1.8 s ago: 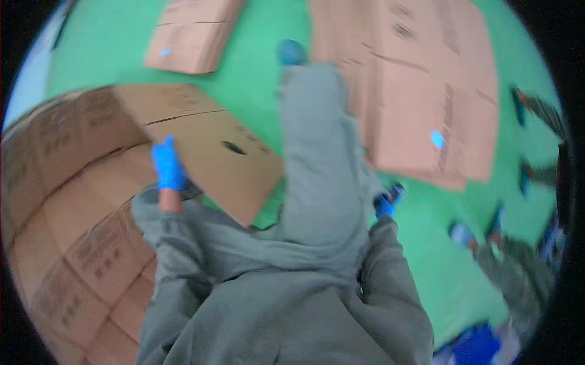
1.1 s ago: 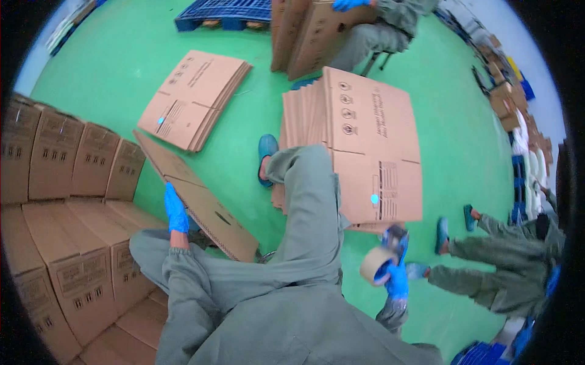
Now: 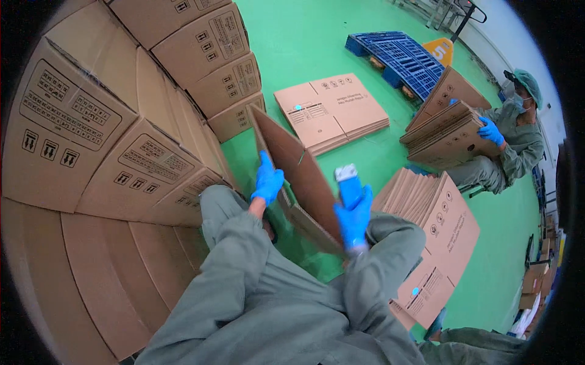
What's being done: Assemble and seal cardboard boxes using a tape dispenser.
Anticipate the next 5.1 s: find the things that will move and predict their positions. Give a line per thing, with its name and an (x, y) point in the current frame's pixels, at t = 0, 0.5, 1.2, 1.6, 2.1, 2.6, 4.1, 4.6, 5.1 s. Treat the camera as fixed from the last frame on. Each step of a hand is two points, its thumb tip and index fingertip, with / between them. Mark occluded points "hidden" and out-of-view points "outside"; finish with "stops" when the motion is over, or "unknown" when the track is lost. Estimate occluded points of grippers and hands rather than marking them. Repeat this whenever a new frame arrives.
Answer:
blue tape dispenser with tape roll: (348, 187) (360, 205) (306, 181) (359, 145) (337, 191) (332, 189) (277, 162) (276, 166) (337, 236)
cardboard box with leaf logo: (297, 182) (300, 193) (300, 195) (297, 192) (296, 197) (295, 192) (298, 198) (294, 197) (302, 200)
left hand: (280, 175)/(267, 153) (294, 237)/(271, 225) (287, 180)/(253, 146) (303, 220)/(278, 182) (298, 206)/(283, 182) (307, 178)/(307, 158) (268, 137)/(260, 143) (274, 140)/(269, 147) (282, 146)/(270, 158)
right hand: (336, 202)/(363, 185) (351, 209)/(362, 196) (304, 190)/(318, 181) (351, 157)/(365, 142) (334, 195)/(347, 181) (335, 195)/(340, 180) (287, 177)/(282, 152) (283, 174)/(278, 159) (345, 248)/(338, 232)

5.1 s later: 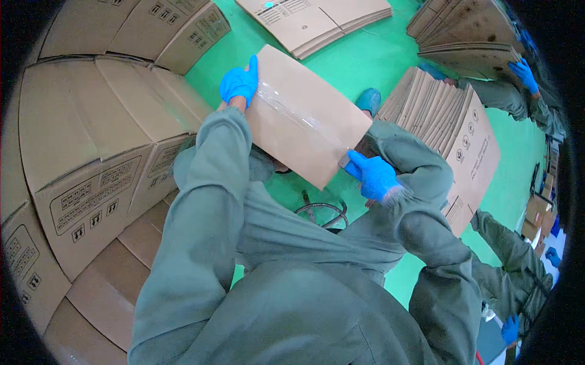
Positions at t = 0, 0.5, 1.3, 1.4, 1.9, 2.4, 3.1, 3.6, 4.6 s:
blue tape dispenser with tape roll: (350, 164) (338, 158) (352, 138) (348, 144) (440, 143) (478, 100) (467, 140) (472, 172) (461, 143)
cardboard box with leaf logo: (297, 119) (287, 114) (272, 99) (275, 96) (293, 18) (237, 80) (246, 188) (205, 174) (184, 161)
left hand: (254, 57)/(243, 75) (244, 50)/(232, 66) (248, 52)/(244, 57) (254, 53)/(244, 58) (131, 147)/(159, 102) (298, 314)/(274, 292) (322, 215)/(285, 200) (275, 198)/(247, 189) (305, 79)/(287, 89)
right hand: (361, 179)/(351, 159) (341, 169)/(337, 150) (355, 148)/(364, 124) (353, 151)/(359, 124) (426, 151)/(420, 130) (433, 108)/(417, 77) (469, 162)/(460, 133) (471, 182)/(468, 167) (463, 145)/(456, 128)

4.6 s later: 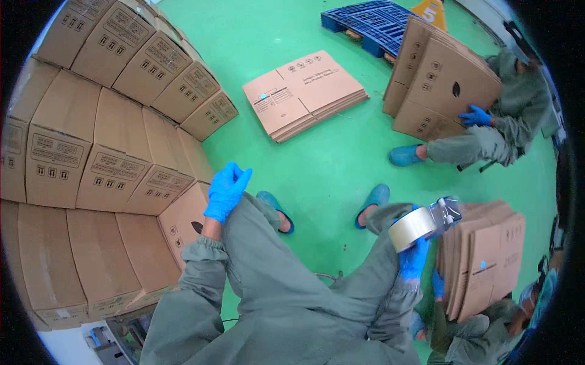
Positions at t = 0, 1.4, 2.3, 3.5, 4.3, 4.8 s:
blue tape dispenser with tape roll: (424, 224) (453, 214) (390, 206) (388, 149) (324, 183) (373, 140)
cardboard box with leaf logo: (303, 92) (315, 100) (342, 157) (330, 184) (325, 186) (319, 184)
left hand: (250, 170)/(238, 176) (294, 145)/(292, 132) (298, 203)/(288, 201) (319, 234)/(301, 220) (298, 165)/(267, 133) (322, 211)/(295, 171)
right hand: (424, 226)/(421, 210) (449, 208)/(436, 195) (389, 217)/(401, 206) (384, 169)/(405, 152) (325, 192)/(335, 182) (368, 151)/(378, 146)

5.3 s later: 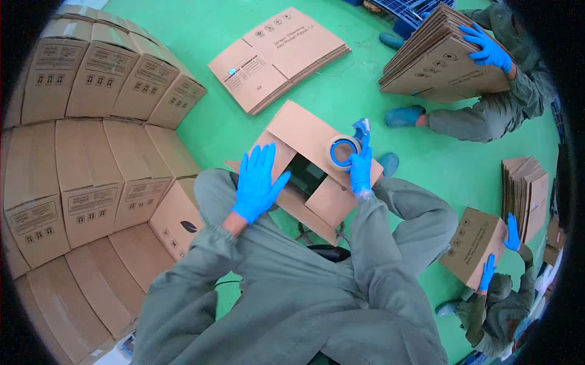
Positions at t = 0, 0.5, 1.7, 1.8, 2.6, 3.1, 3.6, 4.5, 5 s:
blue tape dispenser with tape roll: (348, 148) (351, 158) (283, 145) (285, 146) (358, 192) (361, 206) (364, 207) (436, 153) (372, 158)
cardboard box with leaf logo: (306, 172) (294, 154) (289, 155) (292, 156) (308, 161) (315, 148) (318, 157) (241, 266) (127, 350)
left hand: (291, 173)/(274, 145) (321, 140)/(311, 117) (273, 114)/(265, 120) (278, 118)/(270, 123) (286, 113)/(278, 130) (286, 100)/(274, 115) (289, 104)/(279, 116) (81, 236)/(114, 227) (145, 357)/(147, 342)
right hand: (352, 156)/(360, 142) (351, 173)/(362, 147) (299, 157)/(285, 129) (299, 156)/(286, 130) (367, 202)/(353, 188) (364, 213)/(359, 194) (361, 214)/(364, 200) (398, 183)/(394, 158) (374, 176)/(367, 159)

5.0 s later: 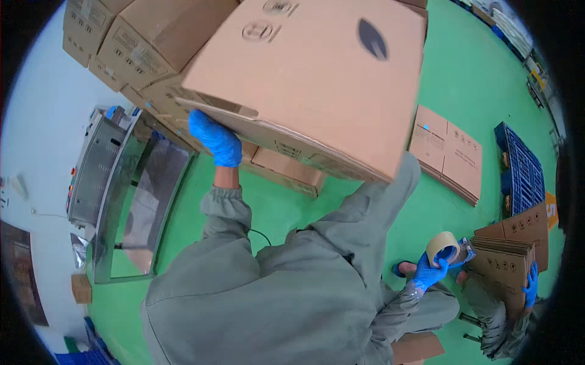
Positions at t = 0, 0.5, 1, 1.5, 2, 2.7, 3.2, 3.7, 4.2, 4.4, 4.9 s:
blue tape dispenser with tape roll: (449, 251) (443, 257) (438, 257) (434, 257) (429, 266) (435, 254) (421, 334) (433, 349) (425, 268) (382, 236) (461, 262)
cardboard box with leaf logo: (311, 87) (294, 117) (288, 110) (288, 110) (289, 114) (295, 109) stops
cardboard box with leaf logo: (416, 349) (416, 349) (416, 349) (416, 349) (416, 349) (416, 349) (416, 349) (425, 330) (447, 275) (411, 248) (391, 225)
left hand: (185, 118)/(209, 119) (266, 157)/(274, 155) (354, 208)/(353, 202) (334, 202)/(339, 205) (277, 177)/(292, 169) (294, 177)/(296, 182) (350, 146)/(344, 150) (340, 148)/(336, 155) (385, 171)/(381, 171) (406, 195)/(410, 190) (381, 200)/(369, 196)
right hand: (441, 259)/(443, 249) (438, 265)/(440, 255) (433, 265)/(433, 255) (429, 267)/(431, 256) (424, 274)/(430, 263) (429, 262)/(437, 255) (414, 343)/(418, 343) (431, 354)/(431, 356) (417, 284)/(429, 284) (379, 248)/(391, 248) (455, 263)/(462, 274)

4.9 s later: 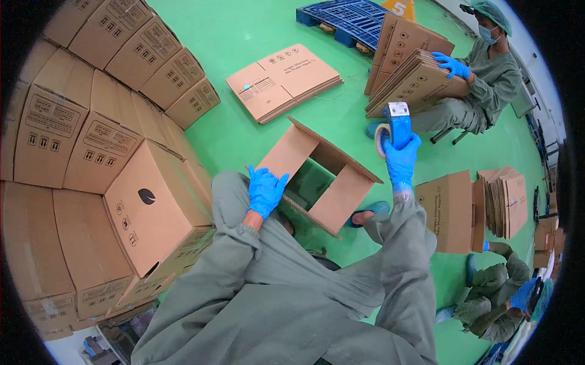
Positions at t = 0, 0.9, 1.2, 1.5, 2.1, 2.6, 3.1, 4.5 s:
blue tape dispenser with tape roll: (394, 130) (330, 181) (330, 178) (307, 164) (296, 160) (361, 223) (347, 230) (331, 204)
cardboard box with leaf logo: (315, 178) (315, 178) (314, 180) (314, 180) (313, 179) (323, 178) (318, 171) (95, 197)
left hand: (286, 176)/(275, 185) (322, 151)/(316, 136) (338, 154)/(329, 159) (287, 121)/(281, 123) (288, 133)/(281, 144) (300, 134)/(287, 149) (297, 127)/(282, 139) (195, 264)/(148, 297)
right hand: (390, 137)/(405, 136) (334, 199)/(337, 172) (336, 197)/(337, 168) (321, 182)/(314, 155) (308, 170)/(299, 153) (367, 235)/(362, 224) (353, 237)/(346, 217) (340, 213)/(339, 195)

